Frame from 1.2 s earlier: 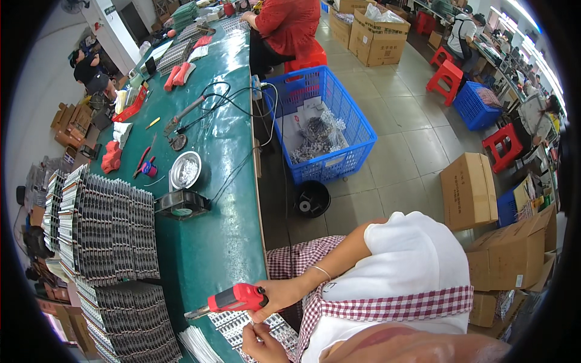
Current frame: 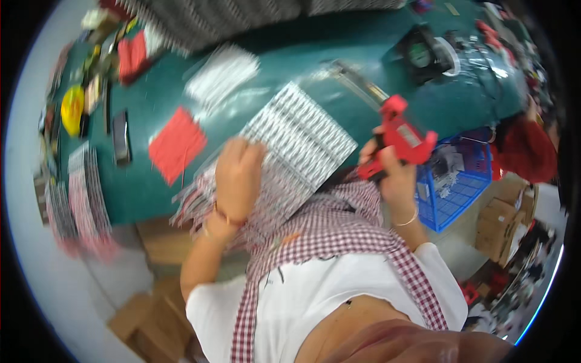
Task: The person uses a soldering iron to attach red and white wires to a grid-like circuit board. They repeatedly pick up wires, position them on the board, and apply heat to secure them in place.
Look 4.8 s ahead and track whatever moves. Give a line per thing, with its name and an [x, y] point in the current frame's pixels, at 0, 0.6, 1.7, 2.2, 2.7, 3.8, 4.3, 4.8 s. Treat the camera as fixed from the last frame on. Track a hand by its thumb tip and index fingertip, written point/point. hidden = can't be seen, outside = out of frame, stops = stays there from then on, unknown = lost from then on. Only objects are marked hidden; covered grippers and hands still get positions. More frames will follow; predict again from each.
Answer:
red soldering gun: [399, 130] [351, 123] [357, 130] [351, 133] [405, 116] [373, 138] [357, 142] [366, 142]
left hand: [259, 155]/[257, 154] [262, 124]/[267, 111] [261, 124]/[266, 113] [262, 123]/[265, 112] [261, 124]/[266, 111] [266, 129]/[273, 116] stops
right hand: [380, 147]/[374, 131] [344, 144]/[345, 146] [346, 152]/[348, 151] [339, 158]/[344, 151] [398, 131]/[389, 121] [363, 157]/[363, 151] [345, 164]/[349, 155] [352, 166]/[356, 154]

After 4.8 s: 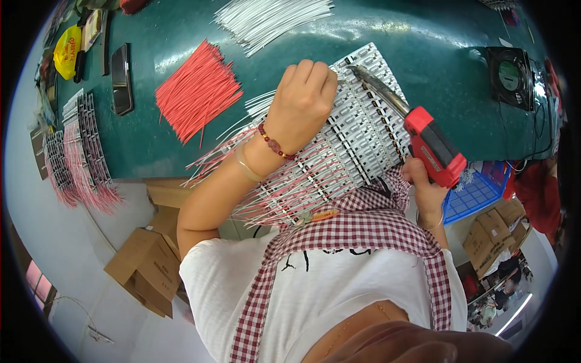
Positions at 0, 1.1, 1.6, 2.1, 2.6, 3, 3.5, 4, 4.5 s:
red soldering gun: [428, 142] [427, 152] [431, 159] [429, 164] [426, 169] [425, 170] [433, 176] [427, 180] [428, 185]
small bunch of white wires: [261, 104] [265, 113] [267, 116] [268, 121] [270, 129] [272, 129] [273, 135] [276, 138] [279, 144]
left hand: [323, 91]/[333, 76] [329, 97]/[338, 84] [332, 105]/[343, 89] [333, 106]/[344, 90] [337, 113]/[350, 97] [340, 113]/[350, 98] [341, 119]/[355, 102] [345, 121]/[357, 106] [345, 129]/[360, 113]
right hand: [405, 161]/[413, 149] [408, 168]/[410, 159] [412, 175]/[414, 156] [408, 178]/[410, 165] [410, 183]/[407, 178] [403, 187]/[405, 173] [408, 189]/[408, 180] [405, 192]/[405, 186] [406, 197]/[405, 190]

